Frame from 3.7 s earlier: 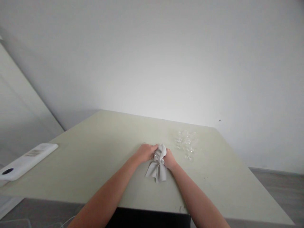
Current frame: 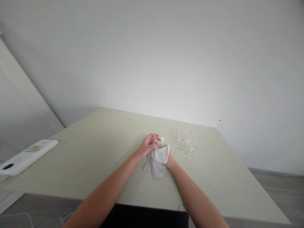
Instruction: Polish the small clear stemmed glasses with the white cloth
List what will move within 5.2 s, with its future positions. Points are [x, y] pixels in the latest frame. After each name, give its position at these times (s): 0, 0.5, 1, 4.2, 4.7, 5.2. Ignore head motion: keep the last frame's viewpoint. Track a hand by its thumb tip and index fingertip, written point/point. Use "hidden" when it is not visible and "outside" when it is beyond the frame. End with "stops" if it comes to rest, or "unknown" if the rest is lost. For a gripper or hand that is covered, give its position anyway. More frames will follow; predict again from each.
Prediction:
small clear stemmed glass: [159, 142] [159, 142] [157, 139] [179, 150] stops
left hand: [160, 144]/[158, 138] [158, 142]/[159, 137] [156, 140]/[159, 136] [172, 163]/[175, 161] [166, 153]/[170, 149] [153, 144]/[152, 139]

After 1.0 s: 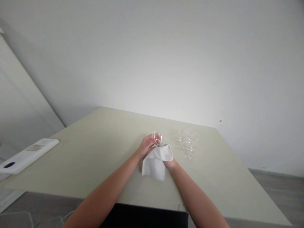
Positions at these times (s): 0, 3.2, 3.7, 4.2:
small clear stemmed glass: [158, 139] [179, 150] stops
left hand: [156, 140]/[160, 136] [172, 163]/[175, 162] [166, 153]/[170, 150] [154, 144]/[152, 139]

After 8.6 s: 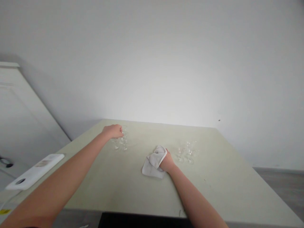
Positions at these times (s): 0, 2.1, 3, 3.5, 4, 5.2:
small clear stemmed glass: hidden [163, 131] [109, 158] stops
small clear stemmed glass: hidden [158, 134] [103, 156] stops
left hand: [121, 136]/[121, 134] [159, 131]/[160, 132] [109, 153]/[105, 152] [108, 149]/[109, 147] [109, 150]/[109, 141] [154, 172]/[155, 166]

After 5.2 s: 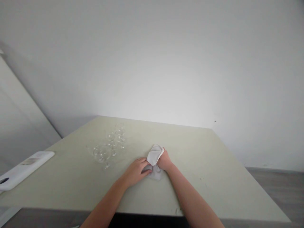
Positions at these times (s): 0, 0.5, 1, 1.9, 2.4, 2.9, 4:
small clear stemmed glass: [105, 159] [105, 159] [105, 159] [154, 150] [153, 153] [153, 155] [155, 149]
left hand: [151, 171]/[152, 165] [149, 169]/[152, 164] [110, 162]/[91, 159] [153, 149]/[155, 149] [151, 152]/[150, 152] [152, 154]/[151, 156] [152, 150]/[153, 148]
right hand: [153, 159]/[151, 154] [154, 158]/[151, 155] [151, 158]/[151, 156] [154, 153]/[154, 147] [151, 160]/[151, 151] [152, 161]/[151, 153] [154, 155]/[153, 148]

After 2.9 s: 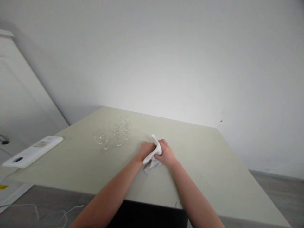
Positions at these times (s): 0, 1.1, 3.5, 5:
white cloth: [153, 155] [157, 152] [159, 160] [159, 160]
left hand: [155, 148]/[154, 150] [156, 144]/[156, 142] [155, 148]/[157, 146] [154, 149]/[156, 147]
right hand: [155, 154]/[155, 146] [157, 148]/[156, 141] [158, 150]/[158, 150] [159, 149]/[157, 149]

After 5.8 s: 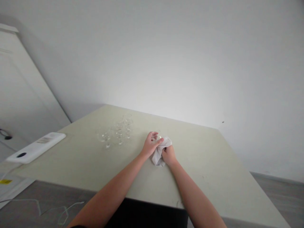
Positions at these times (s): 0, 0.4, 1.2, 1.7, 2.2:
white cloth: [161, 153] [159, 156] [158, 159] [158, 161] [160, 159]
left hand: [163, 140]/[158, 135] [160, 138]/[158, 134] [158, 136]/[159, 133] [158, 138]/[161, 134] [160, 139]/[160, 135]

